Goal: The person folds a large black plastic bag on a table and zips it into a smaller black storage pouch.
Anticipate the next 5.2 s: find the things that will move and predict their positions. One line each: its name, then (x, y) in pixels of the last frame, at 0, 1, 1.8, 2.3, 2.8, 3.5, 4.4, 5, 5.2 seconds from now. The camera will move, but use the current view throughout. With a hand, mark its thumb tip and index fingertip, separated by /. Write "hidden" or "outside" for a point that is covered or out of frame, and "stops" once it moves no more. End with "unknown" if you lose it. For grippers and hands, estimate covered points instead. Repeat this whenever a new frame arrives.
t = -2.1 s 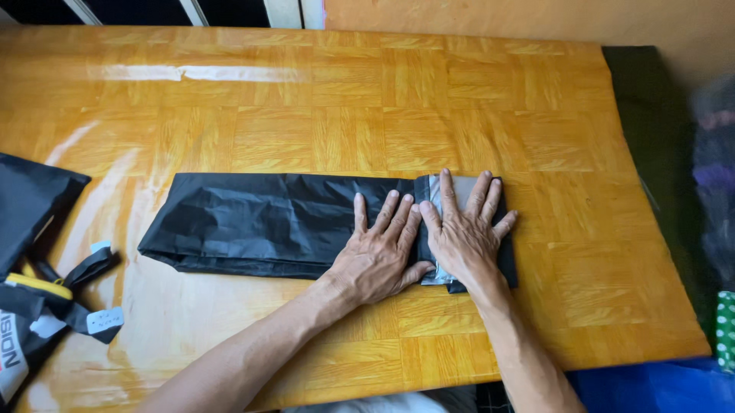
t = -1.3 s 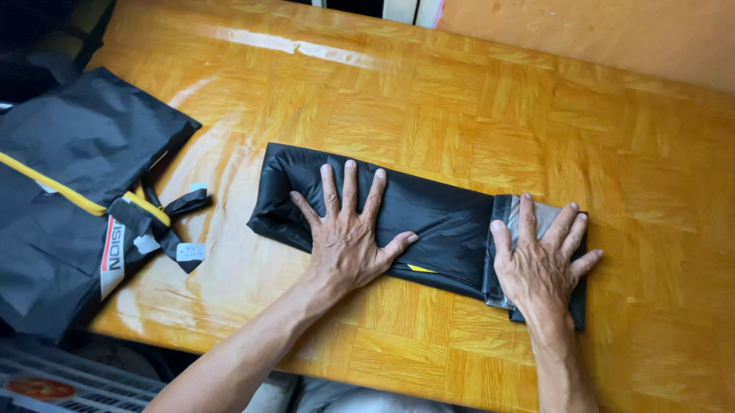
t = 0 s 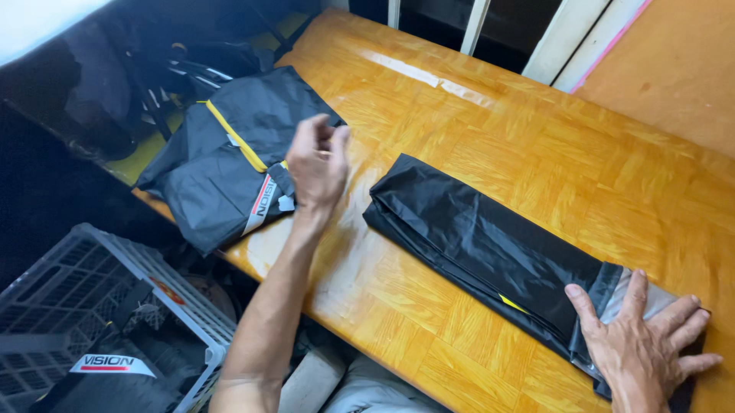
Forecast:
large folded black plastic bag: (523, 275) (496, 256) (512, 268) (507, 266) (500, 258) (498, 261) (470, 230) (513, 290) (535, 298)
small black pouch with yellow zipper: (270, 115) (481, 42) (684, 236) (677, 234) (674, 227) stops
left hand: (345, 132)/(327, 119) (482, 118)/(515, 82) (686, 234)/(668, 262) (675, 257)/(653, 270) (612, 288)/(619, 289) (588, 287)/(588, 283) (591, 186)/(567, 211) (589, 292)/(567, 264) (605, 305)/(594, 281)
right hand: (574, 284)/(642, 276) (558, 288)/(638, 292) (574, 295)/(649, 296) (573, 294)/(650, 295) (569, 297)/(645, 295) outside/(708, 349) (544, 354)/(576, 288) (572, 321)/(610, 289) (610, 316)/(638, 289)

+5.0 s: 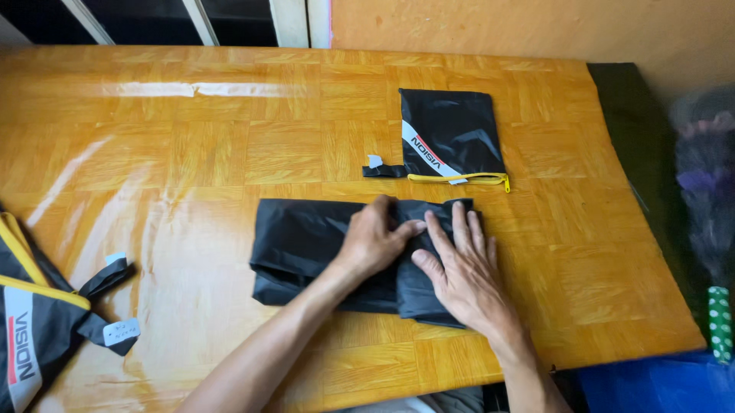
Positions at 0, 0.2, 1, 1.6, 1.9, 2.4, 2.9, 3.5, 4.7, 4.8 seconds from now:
large folded black plastic bag: (365, 259) (386, 254) (396, 223) (397, 223) (397, 224) (394, 225) (396, 223) (394, 225) (409, 219) (411, 222)
left hand: (419, 223)/(396, 207) (433, 228)/(418, 211) (439, 255)/(433, 204) (439, 258)/(431, 207) (437, 260)/(427, 211) (436, 259)/(426, 212) (444, 276)/(418, 238) (422, 275)/(413, 262) (437, 231)/(434, 201) (434, 229)/(423, 190)
right hand: (416, 258)/(429, 212) (440, 234)/(448, 198) (431, 217)/(439, 183) (493, 198)/(508, 178) (478, 200)/(501, 174) (442, 214)/(451, 180) (443, 207)/(448, 175) (440, 213)/(448, 175) (436, 215)/(436, 182) (437, 216)/(437, 182)

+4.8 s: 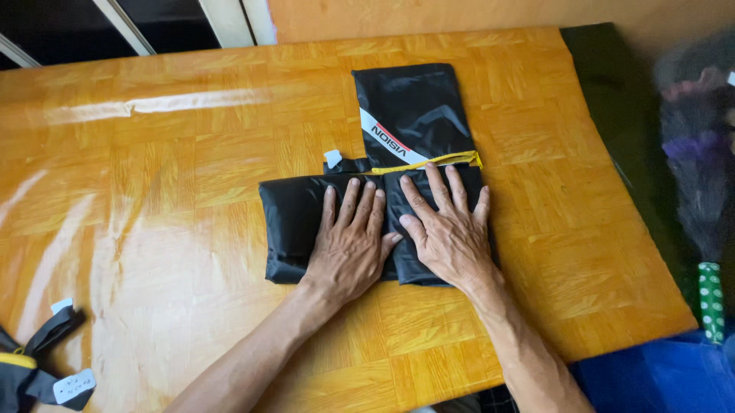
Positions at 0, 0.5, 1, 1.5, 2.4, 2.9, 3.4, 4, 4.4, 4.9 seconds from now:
large folded black plastic bag: (377, 227) (373, 225) (375, 227) (375, 227) (375, 227) (376, 220) (429, 204) (432, 216) (431, 227) (439, 246)
left hand: (400, 234)/(386, 192) (401, 262)/(415, 235) (401, 262)/(388, 234) (399, 258)/(391, 217) (309, 231)/(268, 206) (316, 217)/(298, 195) (394, 141)/(390, 123) (464, 182)/(445, 167) (452, 190)/(448, 164) (461, 181)/(434, 179)
right hand: (404, 218)/(402, 180) (439, 197)/(454, 163) (421, 198)/(430, 164) (392, 225)/(394, 187) (383, 228)/(395, 183) (381, 222)/(397, 181) (499, 163)/(424, 138) (446, 248)/(443, 236) (459, 191)/(480, 178) (455, 209)/(463, 186)

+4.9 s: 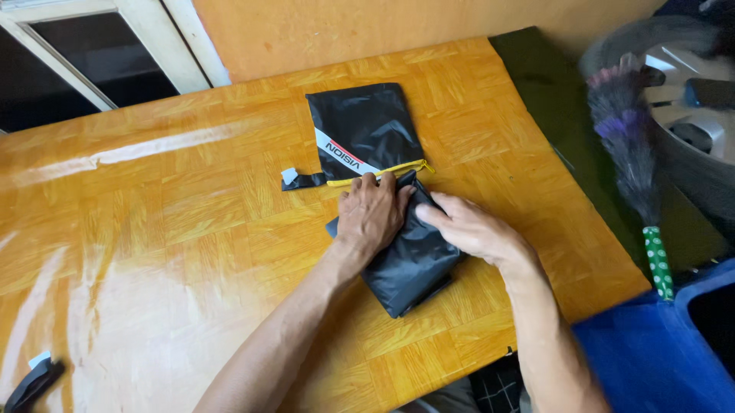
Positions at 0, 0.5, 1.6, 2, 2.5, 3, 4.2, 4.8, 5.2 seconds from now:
large folded black plastic bag: (402, 250) (396, 249) (412, 253) (434, 228) (442, 210) (434, 232) (421, 232) (408, 237) (403, 241)
small black pouch with yellow zipper: (365, 132) (365, 132) (365, 132) (365, 132) (365, 132) (361, 119) (362, 135) (348, 128) (327, 138)
left hand: (411, 187)/(390, 189) (402, 181)/(387, 180) (430, 186)/(408, 187) (435, 180)/(385, 123) (435, 240)/(402, 180) (372, 174)/(368, 160) (394, 174)/(396, 161) (394, 163)/(403, 156) (376, 162)/(386, 156)
right hand: (408, 213)/(416, 191) (405, 206)/(431, 208) (425, 194)/(436, 199) (483, 188)/(477, 193) (510, 161)/(502, 182) (462, 179)/(461, 201) (414, 163)/(436, 160) (403, 180)/(422, 172) (394, 186)/(432, 156)

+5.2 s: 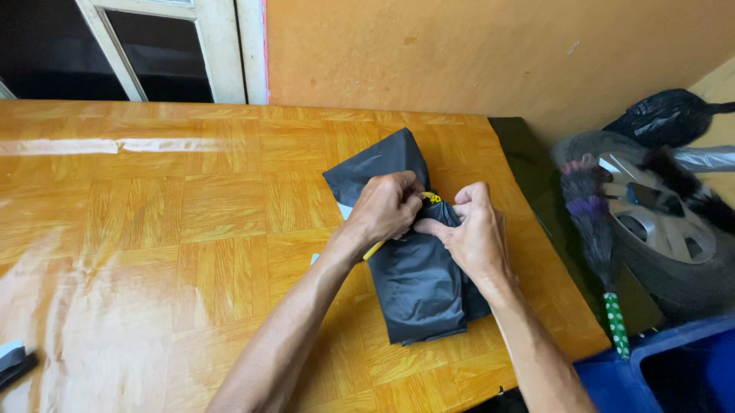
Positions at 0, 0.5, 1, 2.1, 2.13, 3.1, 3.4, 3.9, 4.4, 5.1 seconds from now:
large folded black plastic bag: (425, 275) (420, 289) (416, 308) (433, 280) (433, 280) (469, 239) (456, 244) (452, 246) (473, 246) (475, 263)
small black pouch with yellow zipper: (377, 172) (367, 187) (373, 200) (377, 205) (376, 205) (350, 199) (350, 199) (350, 199) (350, 199) (347, 190)
left hand: (414, 200)/(422, 198) (422, 225)/(421, 227) (423, 231)/(422, 233) (441, 234)/(418, 219) (442, 235)/(418, 214) (480, 238)/(432, 212) (461, 255)/(436, 222) (465, 258)/(445, 201) (449, 227)/(415, 174) (391, 195)/(404, 190)
right hand: (422, 225)/(459, 204) (407, 238)/(430, 216) (406, 260)/(435, 230) (438, 233)/(451, 214) (440, 234)/(452, 215) (506, 233)/(515, 227) (495, 251)/(486, 243) (505, 218)/(489, 246) (472, 244)/(484, 224) (473, 258)/(479, 234)

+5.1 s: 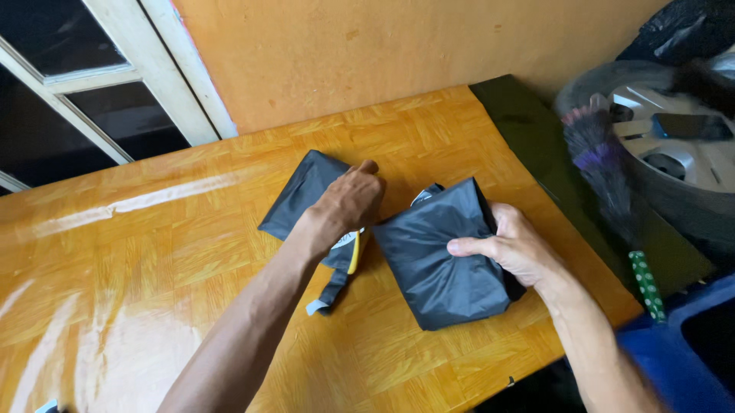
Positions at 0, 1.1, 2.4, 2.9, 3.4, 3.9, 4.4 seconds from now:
large folded black plastic bag: (448, 255) (423, 245) (413, 237) (416, 237) (418, 235) (407, 225) (413, 219)
small black pouch with yellow zipper: (312, 204) (369, 170) (334, 165) (320, 162) (324, 164) (313, 162) (315, 161)
left hand: (364, 197)/(379, 188) (367, 207)/(394, 193) (375, 193)/(365, 196) (371, 196)/(372, 189) (381, 203)/(356, 176) (369, 192)/(348, 176) (369, 184)/(360, 174)
right hand: (443, 251)/(448, 223) (421, 237)/(404, 198) (392, 232)/(388, 193) (391, 214)/(389, 194) (392, 210)/(387, 188) (379, 198)/(378, 190) (377, 190)/(377, 177)

